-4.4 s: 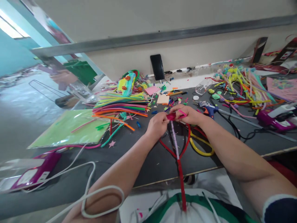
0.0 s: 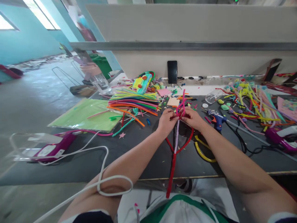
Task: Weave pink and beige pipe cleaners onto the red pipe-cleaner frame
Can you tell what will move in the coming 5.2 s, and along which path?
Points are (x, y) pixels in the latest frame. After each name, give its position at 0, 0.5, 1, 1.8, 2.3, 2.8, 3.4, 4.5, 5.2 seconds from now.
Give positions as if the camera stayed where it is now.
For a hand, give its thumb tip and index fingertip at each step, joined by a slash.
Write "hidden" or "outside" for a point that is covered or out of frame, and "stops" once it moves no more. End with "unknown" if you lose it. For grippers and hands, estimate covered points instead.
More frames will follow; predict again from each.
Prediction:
red pipe-cleaner heart frame with pink weaving: (176, 140) (174, 141) (174, 137) (174, 136) (175, 134) (175, 132) (175, 132) (173, 137) (173, 138)
left hand: (178, 117)/(177, 118) (174, 118)/(173, 119) (174, 114)/(174, 115) (170, 110)/(170, 110) (169, 111)/(168, 111) (170, 110)/(166, 110) (170, 109)/(166, 109) (177, 115)/(181, 109) (175, 116)/(175, 114)
right hand: (181, 118)/(180, 116) (178, 121)/(178, 123) (180, 116)/(181, 116) (181, 115)/(185, 115) (183, 114)/(188, 114) (186, 113)/(190, 113) (187, 114)/(189, 115) (181, 118)/(184, 119) (187, 111)/(183, 114)

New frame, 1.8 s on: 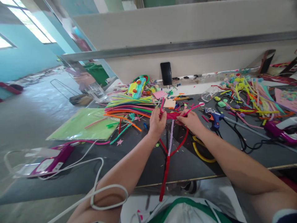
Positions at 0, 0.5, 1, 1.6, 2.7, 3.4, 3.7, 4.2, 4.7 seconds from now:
red pipe-cleaner heart frame with pink weaving: (171, 139) (172, 136) (172, 135) (172, 134) (170, 140) (169, 141) (170, 142) (176, 142) (178, 138)
left hand: (165, 113)/(165, 113) (164, 113)/(163, 114) (164, 113)/(161, 113) (164, 112)/(161, 112) (172, 117)/(176, 111) (171, 118)/(170, 116) (173, 121)/(171, 117) (171, 115)/(166, 102) (176, 117)/(175, 117)
right hand: (176, 117)/(181, 116) (178, 115)/(183, 115) (181, 114)/(185, 114) (182, 115)/(184, 116) (176, 120)/(180, 121) (181, 112)/(178, 115) (181, 111)/(179, 115) (182, 121)/(178, 119) (183, 119)/(182, 116)

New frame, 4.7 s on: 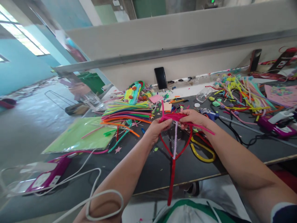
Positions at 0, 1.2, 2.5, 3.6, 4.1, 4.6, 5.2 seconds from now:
red pipe-cleaner heart frame with pink weaving: (175, 141) (174, 141) (168, 140) (180, 123) (173, 132) (164, 130) (164, 132)
left hand: (172, 120)/(171, 120) (171, 121)/(169, 123) (168, 118)/(167, 119) (178, 111)/(178, 109) (180, 113)/(180, 117) (172, 111)/(172, 115) (173, 113)/(173, 117)
right hand: (179, 122)/(177, 118) (176, 126)/(178, 124) (177, 127)/(175, 124) (191, 109)/(190, 107) (178, 116)/(179, 117) (180, 118)/(176, 117) (181, 117)/(175, 119)

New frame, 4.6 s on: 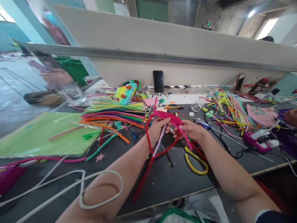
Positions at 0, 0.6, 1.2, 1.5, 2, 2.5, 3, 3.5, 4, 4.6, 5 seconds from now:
red pipe-cleaner heart frame with pink weaving: (160, 138) (160, 141) (162, 141) (161, 141) (162, 139) (164, 140) (164, 141) (163, 140) (166, 141) stops
left hand: (171, 119)/(169, 123) (172, 121)/(171, 125) (171, 121)/(169, 125) (172, 122)/(170, 126) (170, 120)/(170, 121) (171, 121)/(171, 123) (170, 121)/(170, 122) (171, 121)/(170, 122) (170, 120)/(170, 122) (170, 120)/(172, 124) (175, 123)/(176, 127)
right hand: (179, 127)/(174, 126) (179, 127)/(173, 128) (182, 122)/(174, 125) (181, 122)/(178, 125) (181, 129)/(180, 128) (183, 127)/(185, 129) (183, 127)/(179, 124) (180, 124)/(180, 124) (181, 122)/(180, 124) (181, 122)/(181, 123) (179, 124)/(180, 125)

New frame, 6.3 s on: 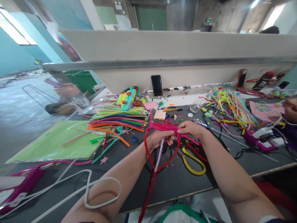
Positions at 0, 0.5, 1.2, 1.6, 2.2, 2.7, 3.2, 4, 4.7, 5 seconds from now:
red pipe-cleaner heart frame with pink weaving: (161, 151) (165, 133) (158, 141) (157, 143) (155, 143) (153, 142) (153, 141) (155, 137) (165, 134) (170, 147)
left hand: (174, 132)/(174, 137) (154, 119)/(154, 116) (179, 132)/(179, 128) (178, 132)/(178, 131) (172, 129)/(172, 128) (171, 130)/(171, 130) (173, 132)/(172, 134) (173, 132)/(174, 132) (161, 127)/(161, 120) (154, 113)/(155, 113)
right hand: (177, 132)/(182, 135) (184, 121)/(187, 124) (178, 125)/(182, 128) (174, 128)/(179, 130) (173, 128)/(176, 130) (173, 128)/(175, 130) (174, 127)/(177, 130) (174, 126)/(177, 129) (183, 121)/(184, 123) (183, 125)/(184, 127)

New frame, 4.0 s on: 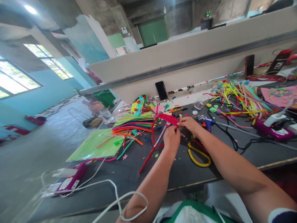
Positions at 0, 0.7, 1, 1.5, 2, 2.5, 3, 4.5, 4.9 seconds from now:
red pipe-cleaner heart frame with pink weaving: (161, 135) (168, 130) (173, 141) (170, 145) (167, 150) (168, 149) (171, 146) (169, 148) (172, 148)
left hand: (177, 129)/(178, 129) (163, 124)/(162, 119) (156, 114)/(158, 114) (178, 126)/(175, 129) (177, 129)/(175, 131) (174, 127)/(173, 129) (173, 124)/(171, 127) (172, 127)/(172, 129) (177, 125)/(176, 127)
right hand: (176, 124)/(180, 126) (183, 117)/(185, 120) (182, 121)/(185, 123) (179, 125)/(181, 128) (177, 131)/(179, 133) (175, 130)/(179, 131) (177, 128)/(177, 129) (175, 130)/(175, 131) (177, 119)/(175, 121)

